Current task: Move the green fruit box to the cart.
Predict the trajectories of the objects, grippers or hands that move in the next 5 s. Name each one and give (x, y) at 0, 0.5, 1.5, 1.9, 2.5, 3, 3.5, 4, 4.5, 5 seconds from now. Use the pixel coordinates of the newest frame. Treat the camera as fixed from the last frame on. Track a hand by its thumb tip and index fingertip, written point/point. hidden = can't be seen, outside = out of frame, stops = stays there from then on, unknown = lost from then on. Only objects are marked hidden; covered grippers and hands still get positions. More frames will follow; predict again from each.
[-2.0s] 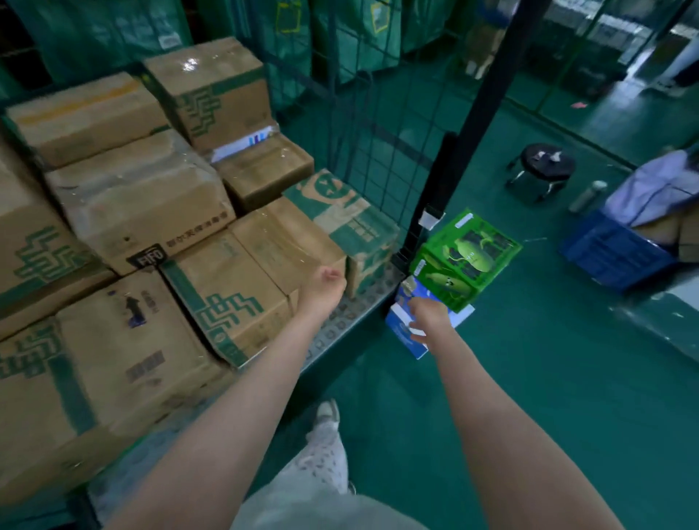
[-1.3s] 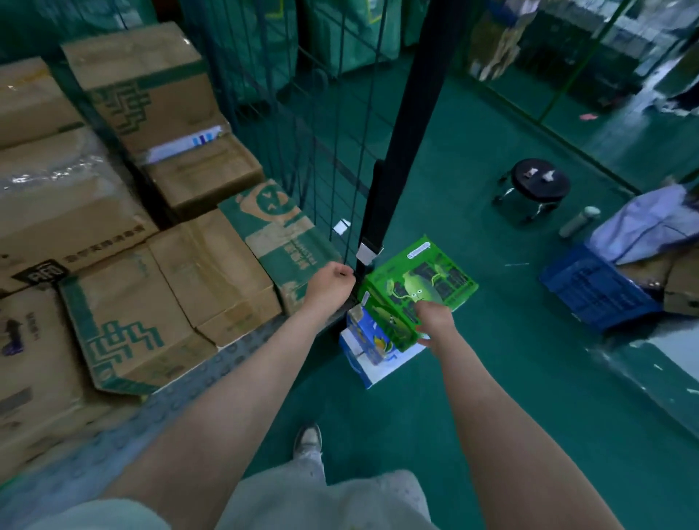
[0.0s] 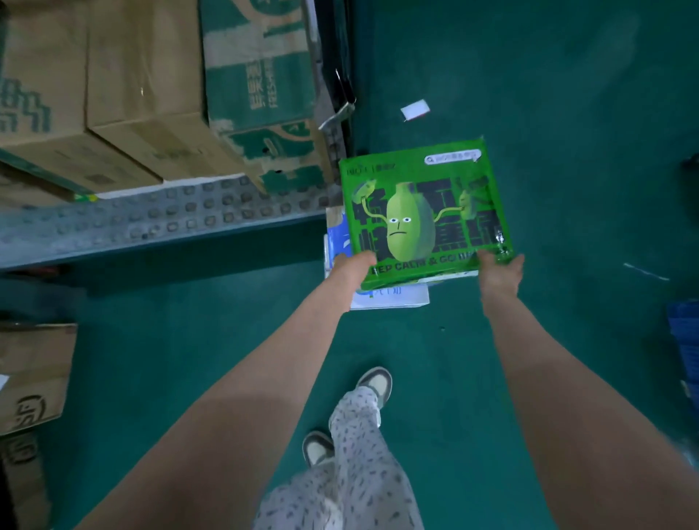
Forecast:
green banana-print fruit box: (424, 214) (365, 241) (114, 48) outside outside outside outside outside outside outside
left hand: (373, 261)/(352, 259) (307, 276)/(282, 277) outside outside outside outside outside outside outside outside
right hand: (483, 251)/(521, 257) (445, 248)/(467, 246) outside/(243, 10) outside outside outside outside outside outside outside

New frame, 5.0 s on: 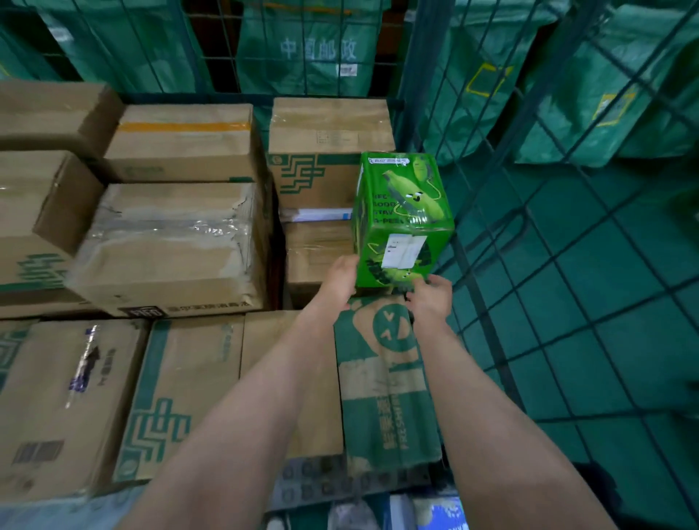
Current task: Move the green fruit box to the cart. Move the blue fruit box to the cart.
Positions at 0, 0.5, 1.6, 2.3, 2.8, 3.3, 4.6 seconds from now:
blue mango box: (440, 514) (440, 514) (440, 514) (440, 514) outside outside (285, 447)
left hand: (357, 256)/(353, 260) (356, 369)/(357, 366) outside (422, 512)/(412, 499) outside outside (167, 521)/(140, 512)
right hand: (411, 284)/(420, 280) (416, 419)/(417, 407) outside outside outside outside outside/(339, 522)

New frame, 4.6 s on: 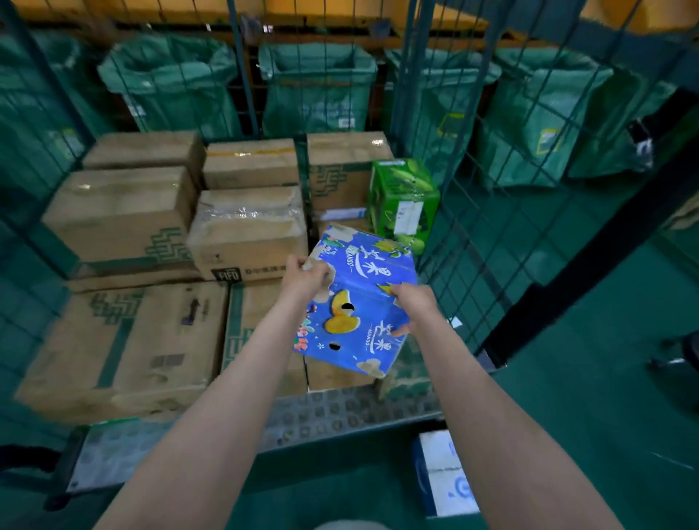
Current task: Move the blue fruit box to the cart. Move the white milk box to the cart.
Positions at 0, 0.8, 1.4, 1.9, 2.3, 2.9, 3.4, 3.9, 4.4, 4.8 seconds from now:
blue mango box: (355, 298) (343, 247) (349, 213) (343, 221) (343, 219) (344, 214) (342, 224) stops
left hand: (325, 264)/(311, 264) (317, 217)/(304, 222) (325, 216)/(322, 211) (327, 226)/(326, 223) (321, 220)/(326, 217) (323, 208)/(330, 200) (333, 241)/(339, 234) (324, 289)/(334, 284) (381, 340)/(394, 339) (492, 402)/(505, 409)
right hand: (391, 292)/(398, 296) (373, 229)/(381, 234) (374, 208)/(383, 203) (368, 221)/(368, 213) (368, 218)/(369, 214) (375, 216)/(369, 211) (393, 241)/(384, 236) (389, 293)/(381, 290) (453, 350)/(444, 345) (561, 429)/(545, 426)

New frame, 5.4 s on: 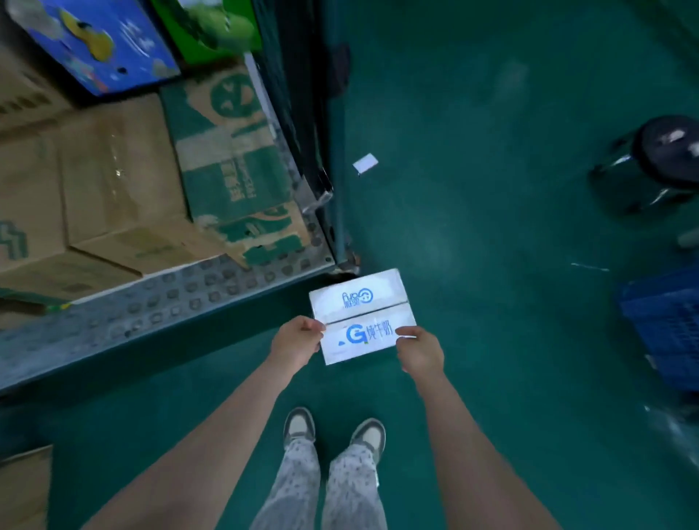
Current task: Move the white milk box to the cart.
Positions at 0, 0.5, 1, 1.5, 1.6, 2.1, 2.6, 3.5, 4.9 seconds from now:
white and blue milk box: (362, 316) (362, 316) (368, 302) (365, 325) (360, 325) (290, 324) (119, 317) outside outside
left hand: (311, 331)/(323, 329) (329, 359)/(328, 355) (340, 350)/(324, 349) (312, 339)/(307, 341) (300, 338)/(295, 340) (126, 420)/(125, 416) outside outside outside
right hand: (405, 346)/(394, 334) (406, 352)/(411, 343) (412, 331)/(415, 333) (428, 318)/(431, 322) (428, 313)/(431, 318) (356, 293)/(366, 298) (54, 283)/(94, 276) outside outside

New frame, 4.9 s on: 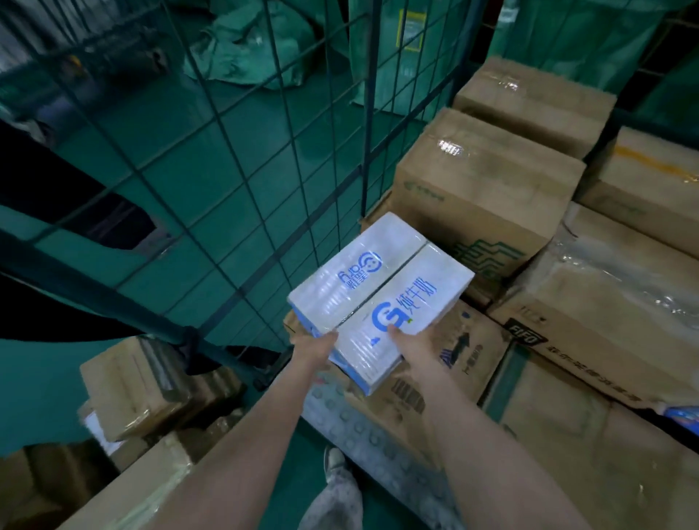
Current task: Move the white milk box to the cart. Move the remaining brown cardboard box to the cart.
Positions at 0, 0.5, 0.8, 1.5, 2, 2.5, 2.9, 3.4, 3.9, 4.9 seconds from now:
white and blue milk box: (379, 297) (357, 275) stops
plain brown taped cardboard box: (137, 490) (137, 490) (137, 490) (137, 490) (137, 490) (137, 490) (137, 490) (137, 490) (157, 506) (145, 482)
left hand: (337, 331)/(319, 337) (344, 334)/(336, 345) (334, 333)/(338, 339) (276, 412)/(284, 396) outside outside outside outside outside outside
right hand: (385, 326)/(418, 326) (382, 310)/(390, 298) (384, 318)/(389, 312) (363, 388)/(357, 391) (296, 524)/outside outside outside outside/(175, 523) (196, 486)/(214, 460) (188, 486)/(225, 467)

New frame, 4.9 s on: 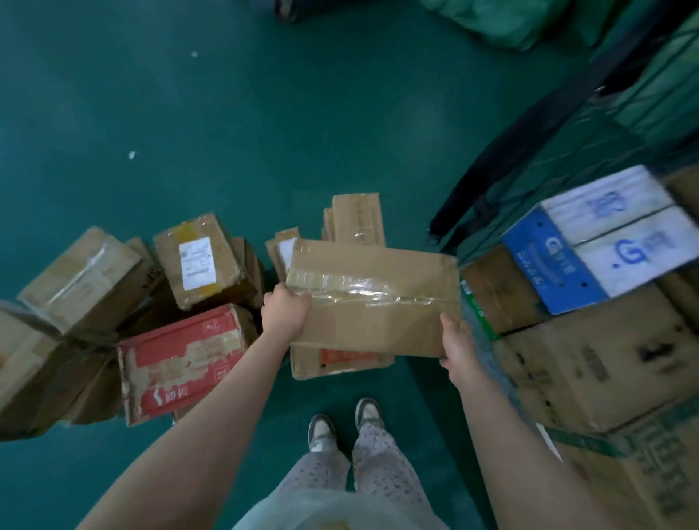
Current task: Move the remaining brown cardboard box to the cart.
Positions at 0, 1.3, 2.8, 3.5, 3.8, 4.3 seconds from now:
plain brown taped cardboard box: (374, 298) (610, 388) (609, 321) (613, 317) (624, 310) (607, 318)
left hand: (303, 294)/(291, 290) (593, 377)/(583, 379) outside/(646, 335) (653, 344)/(626, 339) (640, 381)/(629, 380) (564, 422)/(561, 416)
right hand: (444, 311)/(452, 319) outside outside outside outside (674, 415)/(657, 395)

